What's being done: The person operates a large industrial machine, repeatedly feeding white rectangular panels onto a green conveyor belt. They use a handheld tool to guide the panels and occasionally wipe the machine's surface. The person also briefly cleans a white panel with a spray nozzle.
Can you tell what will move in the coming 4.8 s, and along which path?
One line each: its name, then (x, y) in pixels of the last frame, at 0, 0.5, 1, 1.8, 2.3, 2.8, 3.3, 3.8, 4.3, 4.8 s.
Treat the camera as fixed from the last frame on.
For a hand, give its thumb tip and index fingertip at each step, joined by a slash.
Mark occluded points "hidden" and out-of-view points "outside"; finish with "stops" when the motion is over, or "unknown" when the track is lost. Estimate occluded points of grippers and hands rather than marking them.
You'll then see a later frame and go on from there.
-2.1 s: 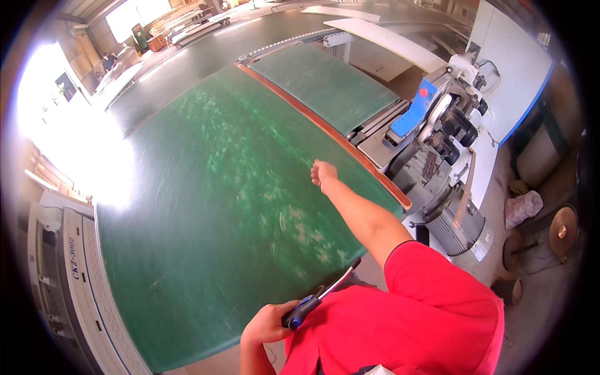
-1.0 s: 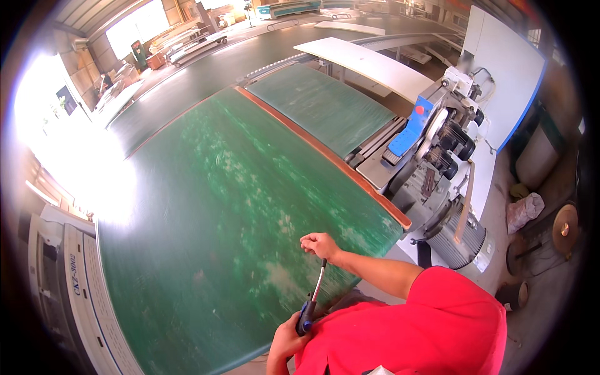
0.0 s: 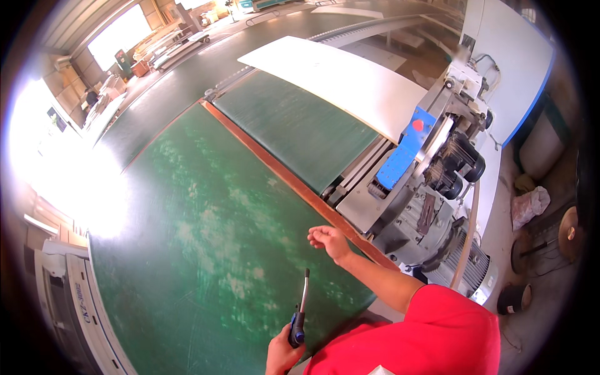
blue and black air blow gun: (297, 328) (314, 268) (320, 251) (308, 261) (302, 284) (246, 345) outside outside outside hidden
wide white panel: (337, 80) (337, 80) (337, 80) (285, 166) (255, 184) (204, 241) (151, 286) (129, 264) hidden hidden
left hand: (309, 341)/(297, 323) (315, 291)/(310, 281) (315, 275)/(314, 269) (320, 276)/(305, 262) (317, 295)/(300, 288) (263, 349)/(253, 348) outside outside/(236, 372) outside/(398, 370) outside
right hand: (315, 232)/(309, 232) (369, 180)/(363, 178) (386, 137)/(380, 136) (365, 140)/(368, 128) (340, 155)/(343, 146) (312, 219)/(315, 210) (232, 284)/(235, 278) (249, 363)/(243, 353) outside unknown

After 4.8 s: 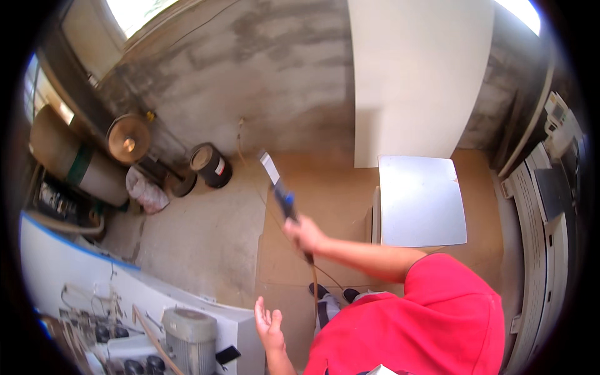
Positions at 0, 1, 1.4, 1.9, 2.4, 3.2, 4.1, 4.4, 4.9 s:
blue and black air blow gun: (285, 202) (373, 51) (397, 99) (408, 135) (440, 0) outside (394, 105) (231, 205) outside
left hand: (278, 310)/(258, 300) (288, 169)/(282, 174) (303, 139)/(297, 142) (295, 145)/(288, 149) (312, 136)/(307, 138) (300, 148)/(298, 151) (282, 209)/(277, 211) (267, 294)/(265, 297) outside
right hand: (288, 223)/(291, 226) (389, 57)/(384, 62) (394, 102)/(388, 107) (406, 133)/(398, 135) (434, 5)/(432, 9) outside (387, 100)/(381, 105) (238, 208)/(240, 215) outside

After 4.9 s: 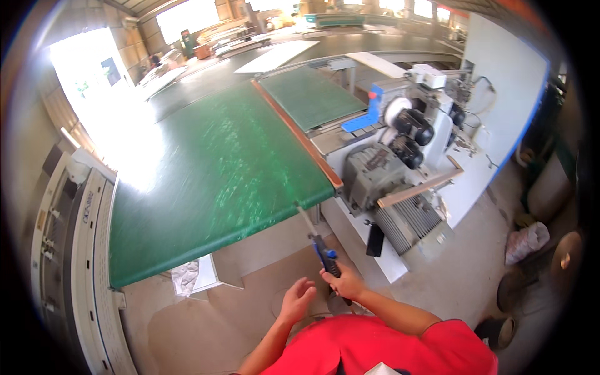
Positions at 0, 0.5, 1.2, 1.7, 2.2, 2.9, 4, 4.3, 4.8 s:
blue and black air blow gun: (326, 257) (241, 221) (249, 172) (263, 170) (267, 167) (294, 164) (235, 218) (220, 223) (213, 195)
narrow white panel: (377, 64) (377, 64) (377, 64) (349, 79) (346, 95) (319, 105) (213, 123) (187, 115) (187, 115)
left hand: (314, 289)/(308, 278) (263, 225)/(256, 222) (260, 174)/(257, 174) (274, 169)/(274, 173) (278, 166)/(277, 171) (292, 166)/(290, 168) (239, 222)/(237, 224) (227, 228)/(226, 230) (219, 204)/(219, 205)
right hand: (326, 276)/(325, 270) (260, 237)/(250, 217) (334, 92)/(338, 91) (362, 89)/(369, 88) (375, 99)/(381, 97) (346, 104)/(353, 101) (227, 155)/(228, 150) (216, 174)/(213, 170) (278, 189)/(275, 185)

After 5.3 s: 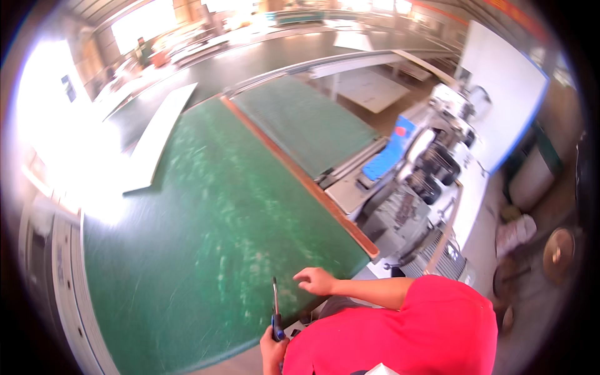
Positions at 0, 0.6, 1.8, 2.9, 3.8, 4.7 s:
blue and black air blow gun: (277, 327) (281, 321) (286, 324) (282, 320) (283, 320) (287, 313)
left hand: (285, 337)/(279, 331) (287, 331)/(282, 327) (294, 334)/(286, 326) (293, 329)/(281, 322) (294, 328)/(282, 321) (295, 320)/(284, 311)
right hand: (302, 284)/(297, 277) (308, 294)/(302, 288) (307, 304)/(300, 298) (298, 308)/(291, 301) unknown

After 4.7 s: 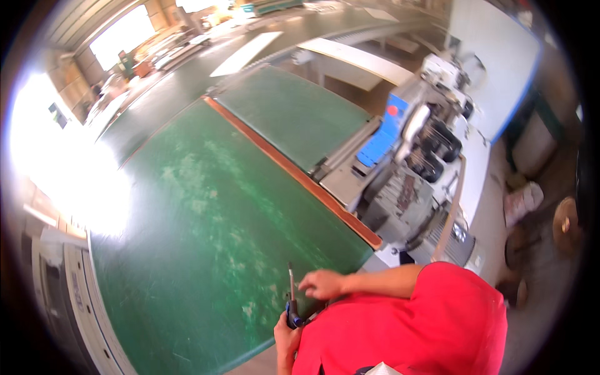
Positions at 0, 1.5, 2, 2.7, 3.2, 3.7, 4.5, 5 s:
blue and black air blow gun: (293, 315) (304, 295) (305, 293) (319, 239) (316, 249) (244, 280) (252, 325) (289, 315)
narrow white panel: (358, 58) (358, 58) (358, 58) (302, 114) (273, 134) (205, 191) (149, 146) (149, 146)
left hand: (302, 321)/(291, 313) (309, 308)/(300, 293) (311, 305)/(303, 293) (311, 248)/(307, 246) (308, 257)/(304, 256) (258, 295)/(256, 293) (262, 335)/(261, 334) (299, 328)/(295, 324)
right hand: (310, 288)/(303, 283) (443, 218)/(448, 219) (409, 174)/(408, 167) (331, 135)/(334, 125) (305, 153)/(307, 143) (272, 220)/(270, 210) (293, 269)/(284, 263) (316, 276)/(307, 268)

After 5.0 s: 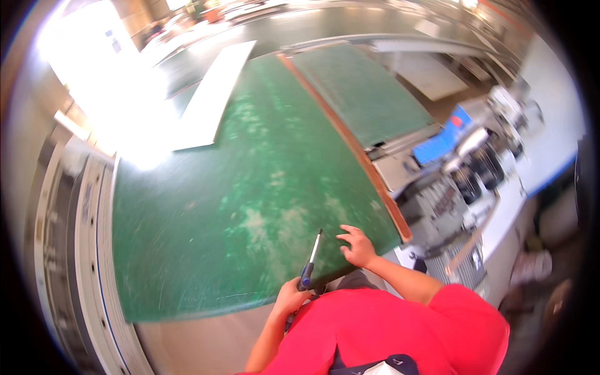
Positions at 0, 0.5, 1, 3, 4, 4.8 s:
blue and black air blow gun: (306, 276) (305, 280) (311, 280) hidden (311, 282) (313, 287)
left hand: (310, 292)/(306, 286) (311, 294)/(303, 290) (316, 294)/(308, 288) (313, 300)/(307, 285) (316, 294)/(309, 280) (320, 300)/(315, 291)
right hand: (344, 248)/(340, 237) (336, 250)/(332, 241) (336, 253)/(331, 243) (505, 179)/(537, 49) (421, 227)/(473, 167) unknown

